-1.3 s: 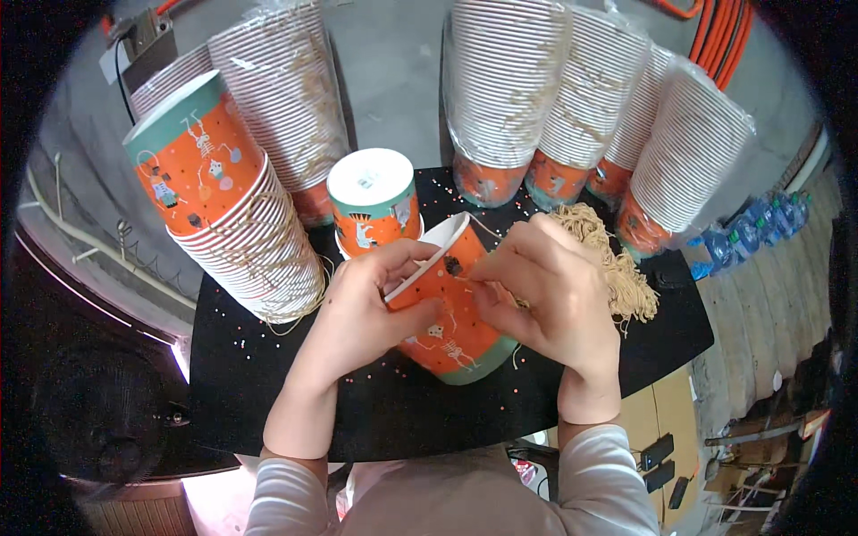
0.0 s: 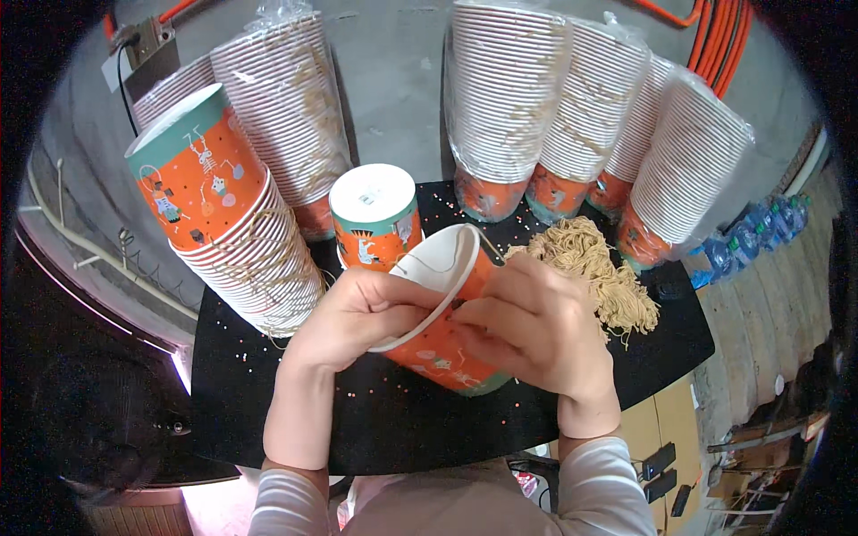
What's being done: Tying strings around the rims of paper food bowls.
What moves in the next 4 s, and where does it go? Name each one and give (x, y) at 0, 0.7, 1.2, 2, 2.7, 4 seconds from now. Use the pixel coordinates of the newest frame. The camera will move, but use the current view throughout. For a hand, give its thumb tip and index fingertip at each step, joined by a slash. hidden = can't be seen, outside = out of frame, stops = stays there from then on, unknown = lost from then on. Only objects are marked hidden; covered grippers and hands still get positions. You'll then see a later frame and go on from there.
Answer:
orange Halloween paper bowl: (445, 315) (437, 336) (439, 323) (455, 351) (434, 365) (426, 369)
tan string: (483, 244) hidden hidden hidden (439, 311) (433, 305)
left hand: (420, 320)/(444, 299) (414, 302)/(418, 286) (437, 296)/(427, 237) (444, 316)/(456, 292) (430, 322)/(437, 299) (413, 307)/(419, 308)
right hand: (477, 332)/(473, 310) (455, 307)/(447, 285) (447, 295)/(446, 282) (461, 299)/(453, 284) (454, 303)/(450, 291) (440, 285)/(438, 285)

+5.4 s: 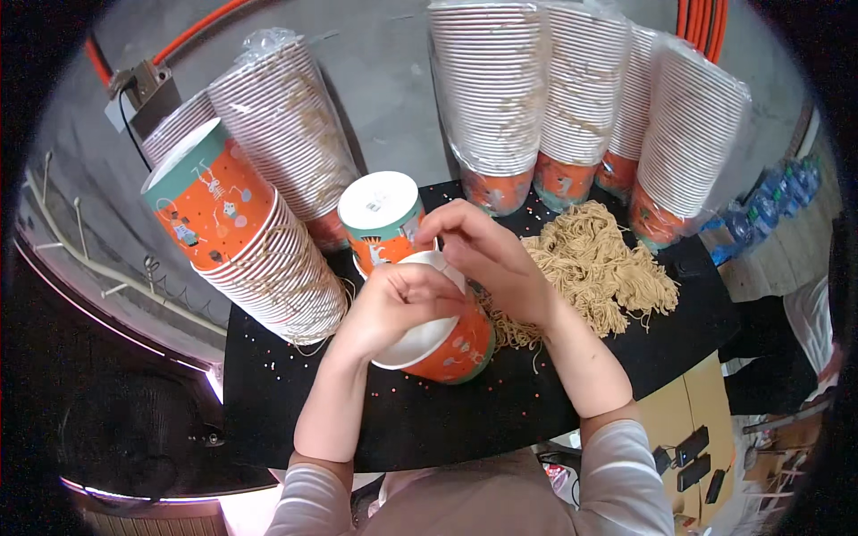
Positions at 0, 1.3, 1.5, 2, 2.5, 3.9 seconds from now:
orange Halloween paper bowl: (432, 328) (467, 343) (469, 339) (467, 326) (413, 326) (401, 336)
tan string: (442, 261) hidden hidden hidden (398, 279) (397, 262)
left hand: (451, 311)/(454, 296) (488, 327)/(486, 311) (487, 323)/(483, 308) (461, 288)/(462, 277) (396, 289)/(390, 281) (399, 280)/(398, 267)
right hand: (442, 253)/(427, 238) (500, 260)/(422, 235) (476, 262)/(420, 239) (466, 239)/(457, 222) (407, 289)/(408, 269) (408, 273)/(398, 250)

